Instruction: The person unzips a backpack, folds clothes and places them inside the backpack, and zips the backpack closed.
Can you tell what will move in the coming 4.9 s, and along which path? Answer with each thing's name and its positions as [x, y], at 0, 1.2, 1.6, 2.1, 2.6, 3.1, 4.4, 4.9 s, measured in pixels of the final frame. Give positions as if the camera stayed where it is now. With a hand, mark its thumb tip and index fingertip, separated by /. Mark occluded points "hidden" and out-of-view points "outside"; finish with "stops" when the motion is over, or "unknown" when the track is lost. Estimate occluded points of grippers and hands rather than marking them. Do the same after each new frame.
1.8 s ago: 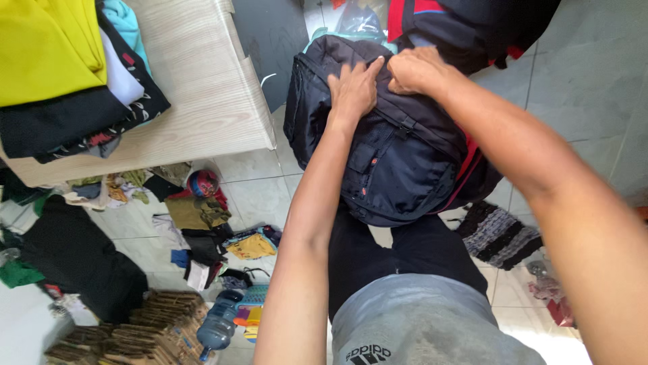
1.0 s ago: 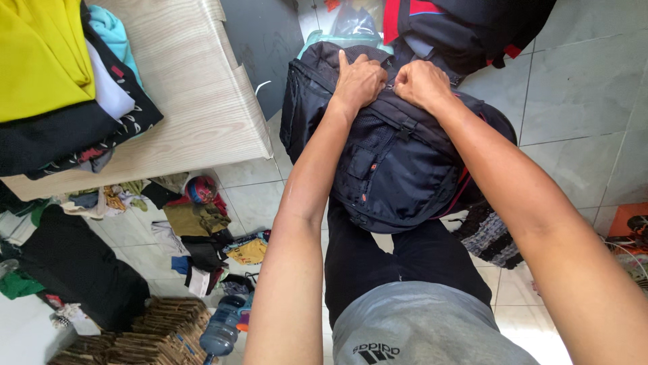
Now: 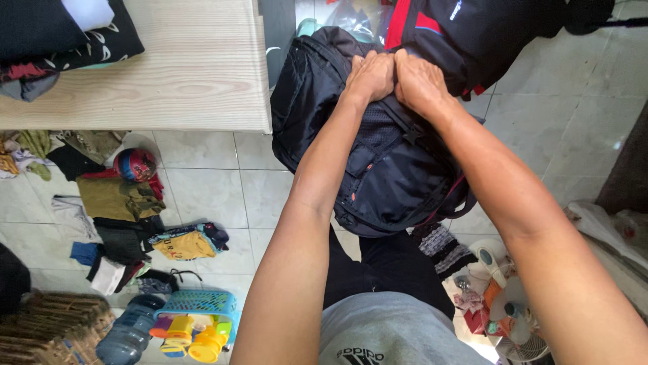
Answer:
dark navy backpack: [373, 132] [367, 134] [365, 127] [365, 125] [366, 123] [387, 127] [412, 141] [413, 144]
left hand: [388, 71]/[392, 67] [378, 73]/[381, 69] [380, 71]/[383, 67] [388, 69]/[391, 56] [390, 71]/[392, 66] [396, 75]/[398, 69] [362, 168]/[364, 161] [363, 187]/[369, 167]
right hand: [404, 78]/[405, 65] [400, 83]/[405, 79] [397, 84]/[400, 77] [405, 78]/[406, 69] [406, 79]/[403, 69] [484, 119]/[485, 126] [374, 166]/[371, 169] [373, 171]/[376, 168]

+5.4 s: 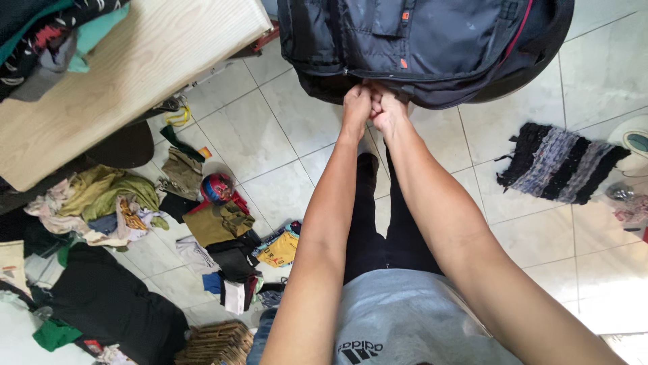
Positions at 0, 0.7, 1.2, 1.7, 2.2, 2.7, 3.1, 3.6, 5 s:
dark navy backpack: [415, 43] [394, 48] [408, 20] outside outside outside outside outside outside
left hand: [365, 83]/[376, 92] [364, 96]/[371, 103] [402, 112]/[399, 113] [480, 88]/[478, 88] [488, 94]/[487, 89] [478, 99]/[476, 97] [531, 82]/[518, 72] [544, 77]/[531, 76] outside
right hand: [374, 80]/[376, 86] [388, 121]/[398, 106] [489, 101]/[500, 106] [510, 102]/[525, 102] [502, 98]/[515, 93] [510, 93]/[520, 99] [568, 55]/[585, 61] outside outside

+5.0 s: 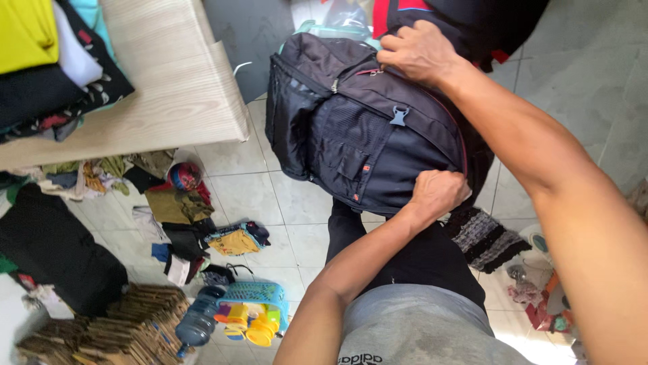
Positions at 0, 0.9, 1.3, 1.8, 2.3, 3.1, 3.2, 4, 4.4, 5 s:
dark navy backpack: [373, 122] [370, 182] [387, 198] [399, 186] [405, 190] [409, 189] [405, 189] [394, 194] [370, 230] [370, 230]
yellow shorts: [25, 32] [25, 32] [25, 32] [25, 32] [25, 32] [25, 32] [25, 32] [25, 32] [138, 26] [155, 120]
left hand: [466, 187]/[454, 193] [373, 227]/[376, 204] [348, 226]/[350, 208] [321, 215]/[312, 193] [345, 170]/[322, 158] [336, 204]/[325, 208] [333, 192]/[323, 194] [254, 178]/[251, 154] [115, 142]/[88, 117] [71, 290]/[69, 292]
right hand: [390, 58]/[390, 56] [380, 182]/[377, 153] [385, 196]/[390, 172] [367, 165]/[363, 144] [363, 192]/[367, 162] [366, 163]/[378, 132] [368, 170]/[376, 137] [409, 230]/[432, 208] [321, 234]/[332, 216] [224, 280]/[205, 246]

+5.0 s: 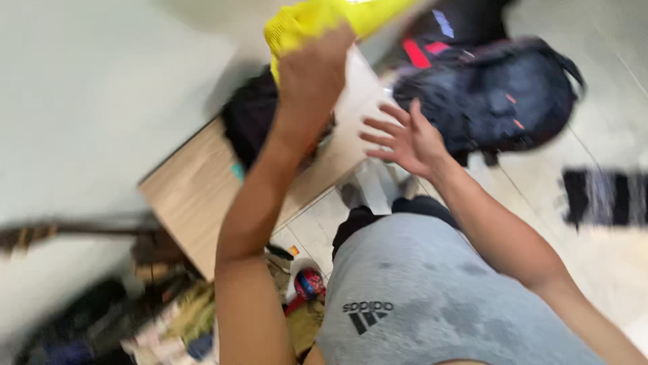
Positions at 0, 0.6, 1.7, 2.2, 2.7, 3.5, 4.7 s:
dark navy backpack: [486, 99] [468, 98] [486, 74] [506, 42] [519, 19] [492, 70] [484, 80]
yellow shorts: [329, 20] [547, 119] [470, 84] [468, 69] [462, 64] [492, 69] [475, 63]
black shorts with white stripe: [253, 117] [253, 117] [253, 117] [253, 117] [253, 117] [253, 117] [318, 47]
left hand: [339, 49]/[343, 42] [423, 146]/[413, 137] [420, 118]/[411, 117] [444, 94]/[429, 88] [466, 87]/[452, 74] [413, 113]/[379, 119] [307, 49]/[295, 55]
right hand: [412, 103]/[376, 109] [545, 101]/[517, 92] [444, 102]/[443, 92] [438, 99]/[438, 99] [431, 66]/[410, 64] [490, 120]/[494, 102] [430, 149]/[417, 145]

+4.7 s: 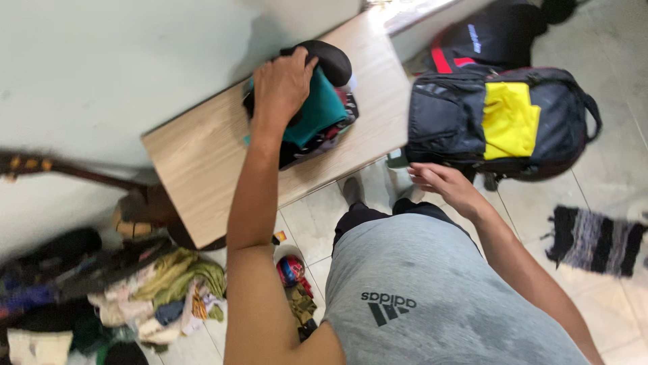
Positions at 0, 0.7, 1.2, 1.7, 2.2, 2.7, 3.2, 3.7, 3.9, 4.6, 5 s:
black shorts with white stripe: [322, 61] [520, 146] [509, 118] [520, 109] [535, 97] [518, 119] [540, 100] [579, 64] stops
teal folded garment: [316, 109] [316, 109] [316, 109] [316, 109] [316, 109] [316, 109] [316, 109] [316, 109] [316, 109] [387, 29] [585, 122]
left hand: [313, 60]/[300, 66] [500, 184]/[492, 175] [463, 170]/[479, 147] [465, 140]/[475, 122] [482, 106]/[476, 101] [479, 80]/[481, 77] [481, 143]/[490, 114] [432, 114]/[439, 96] [338, 85]/[319, 57] [355, 63]/[349, 64] [531, 180]/[539, 155]
right hand: [426, 170]/[413, 166] [533, 153]/[504, 139] [526, 134]/[513, 135] [514, 138]/[522, 128] [499, 148]/[502, 122] [582, 265]/[597, 261] [527, 192]/[534, 172] [498, 161]/[503, 139] [518, 166]/[531, 150] [510, 131]/[481, 130] [541, 143]/[541, 127]

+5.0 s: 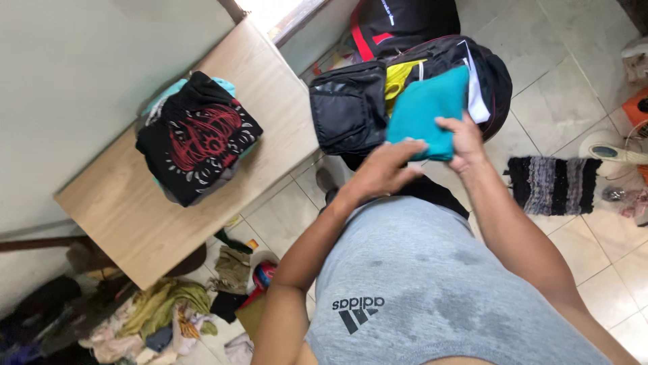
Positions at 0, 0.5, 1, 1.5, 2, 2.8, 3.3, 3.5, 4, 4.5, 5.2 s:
dark navy backpack: [405, 96] [384, 100] [385, 76] [400, 38] [374, 58] [385, 71] stops
teal folded garment: [428, 114] [419, 81] [374, 76] [359, 59] [354, 61] [371, 64] stops
black shirt with red print: [198, 137] [198, 137] [198, 137] [198, 137] [198, 137] [198, 137] [134, 83] [88, 46] [380, 142] [410, 63] [396, 72]
left hand: [418, 168]/[422, 140] [310, 137]/[268, 146] [297, 111]/[295, 111] [330, 101]/[328, 94] [250, 121]/[253, 127] [220, 104]/[190, 76] [195, 71]/[194, 71] [157, 61]/[163, 61] [349, 124]/[349, 124] [368, 118]/[375, 101] [355, 128]/[360, 115]
right hand: [438, 119]/[441, 98] [430, 99]/[419, 82] [353, 113]/[350, 77] [324, 112]/[315, 91] [325, 108]/[317, 85] [440, 131]/[445, 115] [378, 146]/[381, 128] [369, 135]/[375, 99] [399, 144]/[390, 124] [423, 125]/[407, 103] [408, 147]/[399, 115]

